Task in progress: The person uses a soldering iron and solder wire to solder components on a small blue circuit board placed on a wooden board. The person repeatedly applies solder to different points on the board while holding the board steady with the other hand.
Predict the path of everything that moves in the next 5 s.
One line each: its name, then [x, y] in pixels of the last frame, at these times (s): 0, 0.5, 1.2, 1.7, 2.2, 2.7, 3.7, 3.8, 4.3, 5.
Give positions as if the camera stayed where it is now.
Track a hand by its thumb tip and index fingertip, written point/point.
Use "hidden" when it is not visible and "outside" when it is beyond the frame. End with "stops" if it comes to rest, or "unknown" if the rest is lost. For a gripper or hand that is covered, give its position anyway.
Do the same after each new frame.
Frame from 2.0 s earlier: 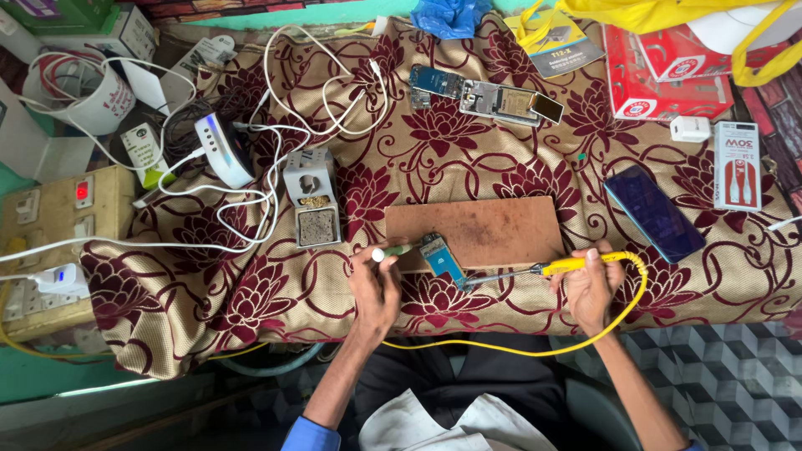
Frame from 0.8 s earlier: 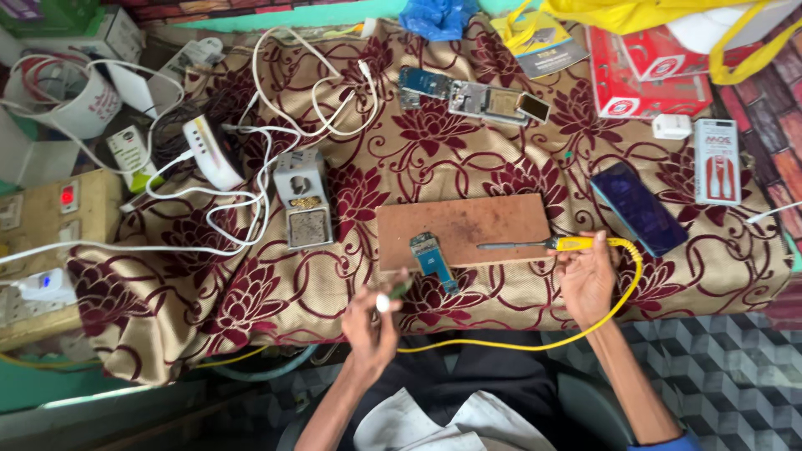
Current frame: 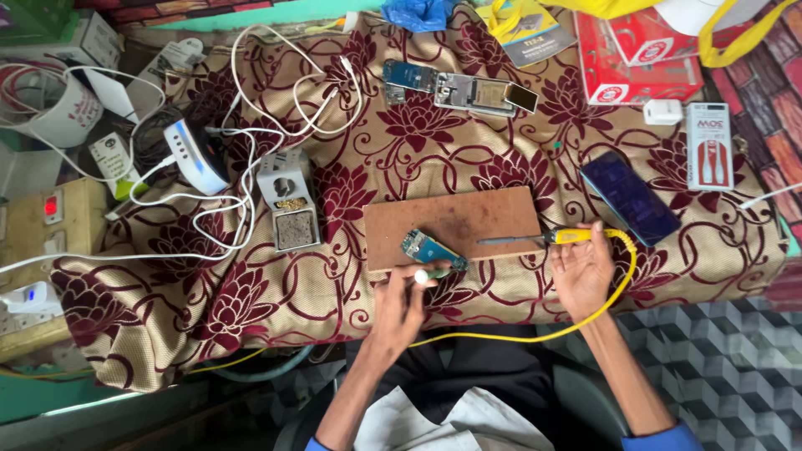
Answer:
green screwdriver with white cap: [434, 274] [396, 278] [409, 255] [375, 247] [385, 260] stops
left hand: [420, 274]/[424, 267] [388, 281]/[390, 273] [402, 259]/[400, 251] [372, 253]/[368, 244] [381, 265]/[377, 253] [381, 261]/[385, 253] [378, 260]/[385, 250] [379, 261]/[386, 255] [378, 264]/[385, 255] [379, 262]/[387, 263]
right hand: [603, 226]/[582, 229] [601, 228]/[578, 231] [602, 229]/[578, 233] [613, 230]/[590, 234] [617, 227]/[596, 235] [613, 227]/[595, 235] [610, 232]/[598, 240] [612, 232]/[602, 238] [603, 235]/[595, 242] [610, 233]/[608, 235]

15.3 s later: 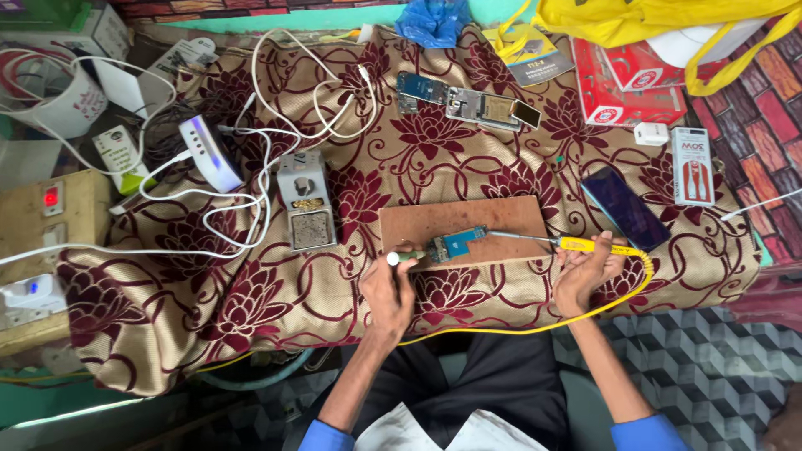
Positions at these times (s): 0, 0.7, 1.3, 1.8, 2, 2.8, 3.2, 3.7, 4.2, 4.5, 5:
green screwdriver with white cap: [406, 257] [404, 254] [404, 258] [401, 255] [403, 255] [405, 258] [404, 259] [405, 275] [408, 267] stops
left hand: [405, 257]/[407, 254] [403, 253]/[406, 250] [399, 260]/[405, 251] [398, 257]/[402, 247] [403, 257]/[405, 251] [401, 258]/[407, 251] [401, 261]/[404, 251] [406, 266]/[412, 259] [403, 268]/[412, 259] [406, 276]/[414, 262] [401, 269]/[415, 260]

